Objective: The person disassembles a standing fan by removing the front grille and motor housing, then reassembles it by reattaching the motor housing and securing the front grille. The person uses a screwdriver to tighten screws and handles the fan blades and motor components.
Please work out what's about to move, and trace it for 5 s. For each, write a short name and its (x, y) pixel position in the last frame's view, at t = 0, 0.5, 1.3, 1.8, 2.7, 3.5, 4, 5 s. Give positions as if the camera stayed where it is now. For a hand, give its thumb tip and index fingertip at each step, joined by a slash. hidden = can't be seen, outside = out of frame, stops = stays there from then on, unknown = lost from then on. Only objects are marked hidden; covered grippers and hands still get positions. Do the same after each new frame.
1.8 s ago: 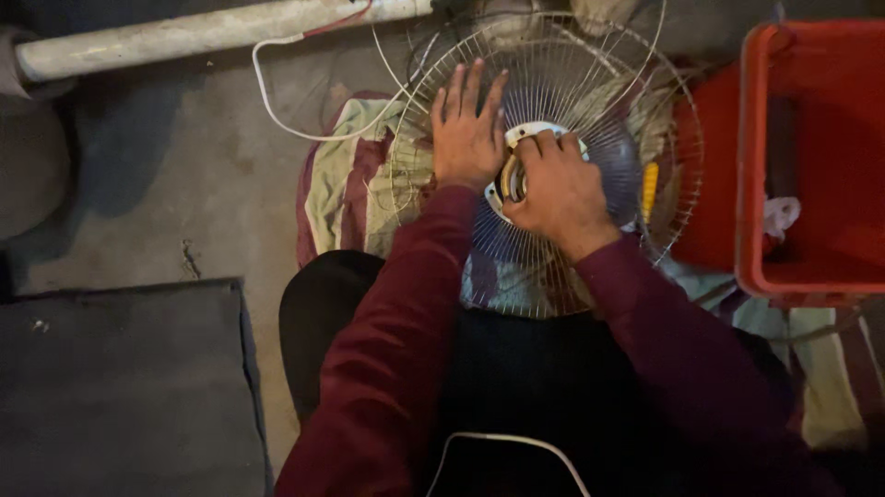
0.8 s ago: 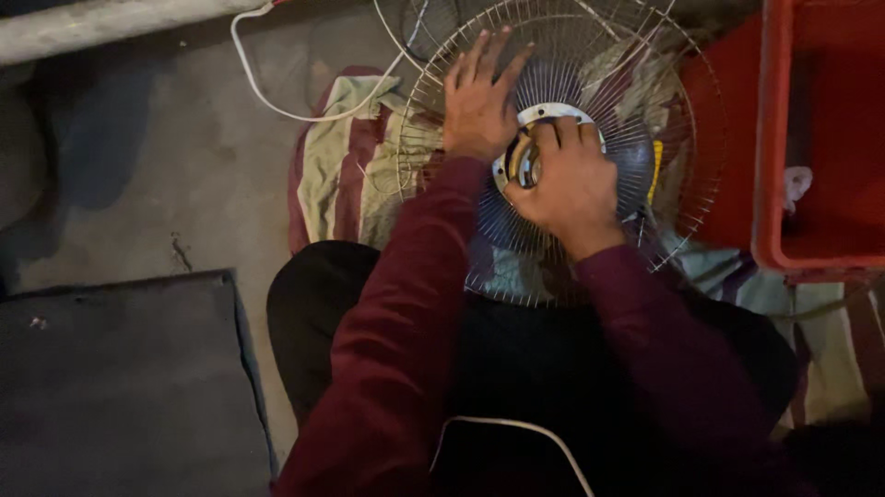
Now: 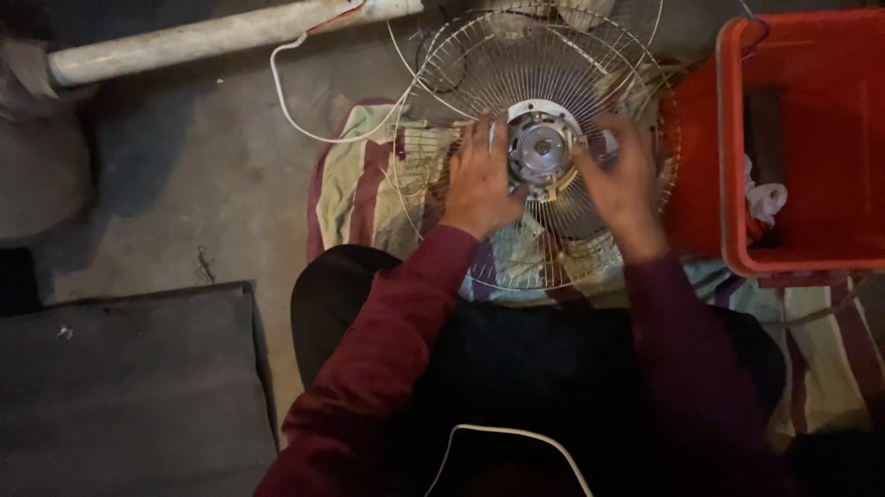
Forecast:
wire fan grille with motor and blue blades: (536, 148) (536, 150) (545, 102) (474, 108) (520, 146) (522, 140) (515, 148) (526, 133)
left hand: (529, 195)/(504, 112) (552, 188)/(552, 114) (508, 87)/(458, 51) (454, 120)/(491, 132) (499, 102)/(500, 109) (549, 123)/(544, 120) (529, 177)/(516, 162) (527, 179)/(515, 163)
right hand: (577, 153)/(601, 124) (624, 188)/(671, 184) (685, 162)/(634, 162) (627, 99)/(664, 60) (569, 176)/(583, 152) (678, 163)/(699, 136) (536, 209)/(537, 198) (608, 163)/(574, 149)

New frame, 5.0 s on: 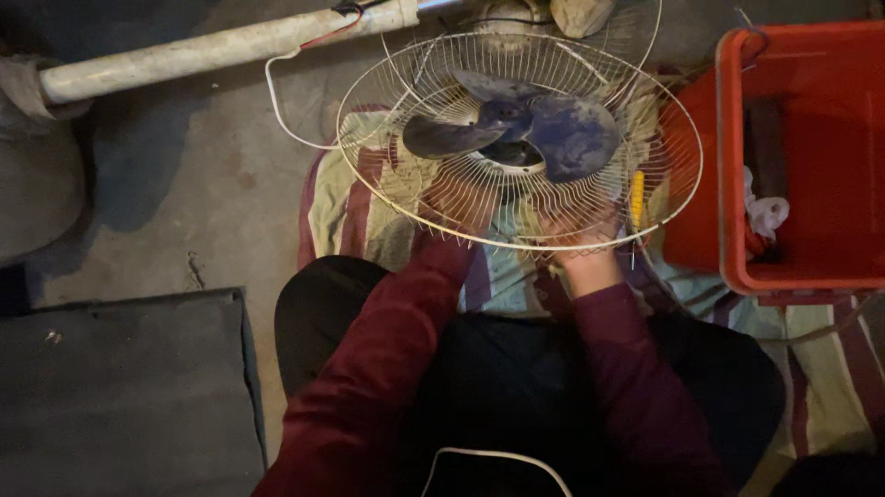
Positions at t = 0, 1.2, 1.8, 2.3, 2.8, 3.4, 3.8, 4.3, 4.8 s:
wire fan grille with motor and blue blades: (516, 144) (563, 135) (570, 155) (537, 170) (505, 168) (509, 172) (507, 171) (509, 170) (504, 164)
left hand: (516, 190)/(505, 173) (535, 156)/(544, 152) (524, 120)/(580, 136) (456, 147)/(493, 195) (464, 173)/(447, 148) (475, 165)/(475, 139) (532, 217)/(505, 138) (536, 200)/(514, 125) (526, 198)/(471, 97)
right hand: (597, 176)/(564, 161) (619, 184)/(640, 131) (509, 222)/(610, 137) (514, 199)/(572, 140) (476, 211)/(498, 149) (495, 220)/(536, 149) (541, 200)/(548, 178) (560, 190)/(564, 177) (608, 196)/(637, 176)

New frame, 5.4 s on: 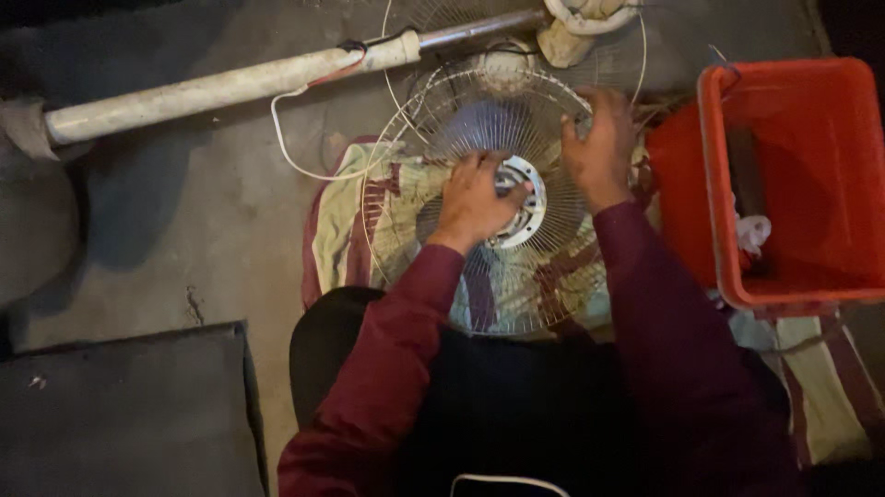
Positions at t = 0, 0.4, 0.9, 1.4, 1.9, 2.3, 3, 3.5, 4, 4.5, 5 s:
fan stand pole with white motor housing: (283, 76) (291, 70) (264, 30) (305, 129) (355, 187) (442, 154) (495, 28) (515, 37) (496, 44) (506, 49) (466, 79)
left hand: (527, 190)/(505, 154) (513, 155)/(499, 141) (497, 139)/(480, 111) (491, 153)/(506, 110) (528, 238)/(534, 219) (564, 251)/(582, 232) (565, 107)/(557, 112) (567, 123)/(558, 130) (549, 123)/(538, 136) (516, 185)/(516, 135) (518, 202)/(509, 188)
right hand: (567, 121)/(584, 89) (584, 50)/(591, 9) outside (718, 185)/(735, 170) (747, 276)/(771, 263) (786, 316)/(792, 317) (649, 238)/(637, 248) (630, 256)/(618, 267) (613, 247)/(602, 262) (562, 228)/(549, 239) (551, 213)/(544, 223)

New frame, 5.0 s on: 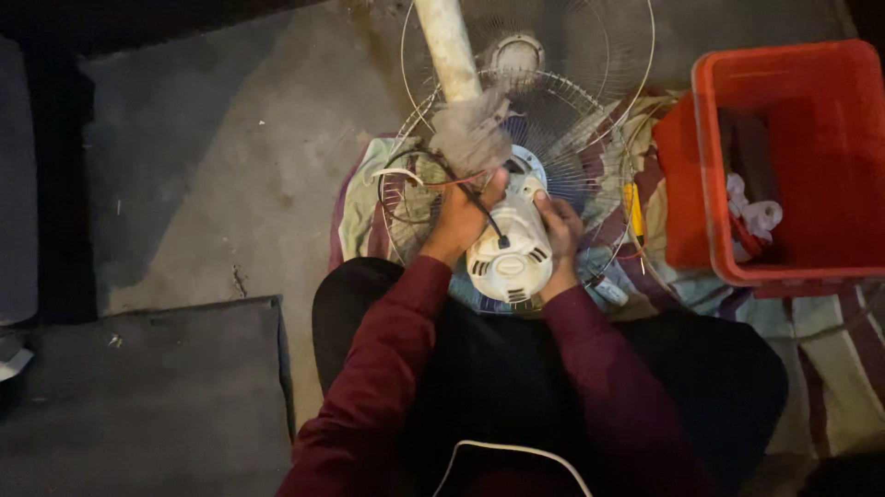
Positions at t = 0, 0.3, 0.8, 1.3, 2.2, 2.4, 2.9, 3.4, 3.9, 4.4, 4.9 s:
fan stand pole with white motor housing: (454, 62) (431, 46) (390, 56) (396, 46) (314, 108) (311, 110) (281, 111) (282, 107) (300, 110) (312, 108) (315, 101)
left hand: (502, 177)/(497, 165) (495, 130)/(482, 117) (464, 130)/(453, 109) (468, 129)/(460, 111) (459, 150)/(432, 140) (454, 148)/(432, 149) (402, 127)/(375, 138) (409, 120)/(371, 136) (436, 131)/(436, 140) (452, 137)/(460, 148) (455, 129)/(447, 152)
right hand: (543, 191)/(538, 201) (535, 197)/(532, 202) (529, 193)/(525, 197) (538, 188)/(535, 193) (544, 165)/(550, 164) (537, 157)/(543, 159) (477, 128)/(486, 129) (524, 125)/(520, 122) (546, 181)/(544, 165) (533, 189)/(548, 167) (523, 199)/(546, 171)

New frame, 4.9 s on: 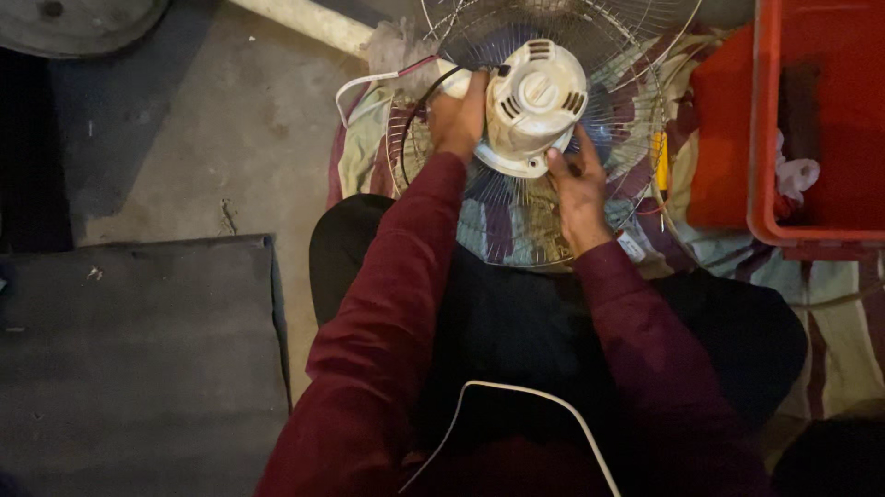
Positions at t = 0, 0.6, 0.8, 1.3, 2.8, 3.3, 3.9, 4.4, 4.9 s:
left hand: (485, 74)/(471, 101) (476, 81)/(484, 92) (474, 80)/(484, 90) (478, 81)/(482, 90) (474, 86)/(483, 99) (476, 87)/(478, 107) (479, 85)/(488, 102) (480, 84)/(488, 107) (482, 84)/(479, 103)
right hand: (551, 156)/(577, 128) (614, 187)/(646, 191) (605, 201)/(643, 208) (596, 226)/(612, 237) (545, 174)/(538, 171) (551, 172)/(544, 172) (551, 169)/(550, 164) (548, 168)/(539, 176) (547, 175)/(540, 175)

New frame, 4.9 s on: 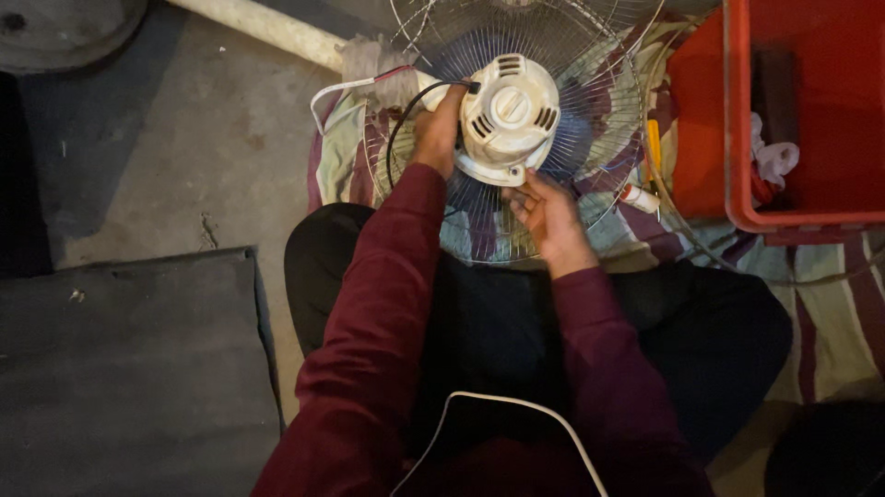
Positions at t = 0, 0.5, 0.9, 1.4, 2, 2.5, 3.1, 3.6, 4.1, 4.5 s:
left hand: (460, 83)/(459, 102) (462, 81)/(467, 102) (464, 80)/(472, 99) (464, 80)/(473, 94) (468, 80)/(477, 91) (469, 79)/(476, 88) (458, 75)/(463, 84) (459, 68)/(469, 80) (468, 67)/(475, 81) (453, 74)/(465, 88)
right hand: (530, 175)/(523, 174) (527, 176)/(525, 180) (530, 171)/(527, 174) (535, 171)/(526, 171) (539, 167)/(528, 173) (551, 166)/(526, 169) (543, 177)/(529, 173) (510, 186)/(506, 175) (565, 164)/(518, 167) (560, 162)/(535, 159)

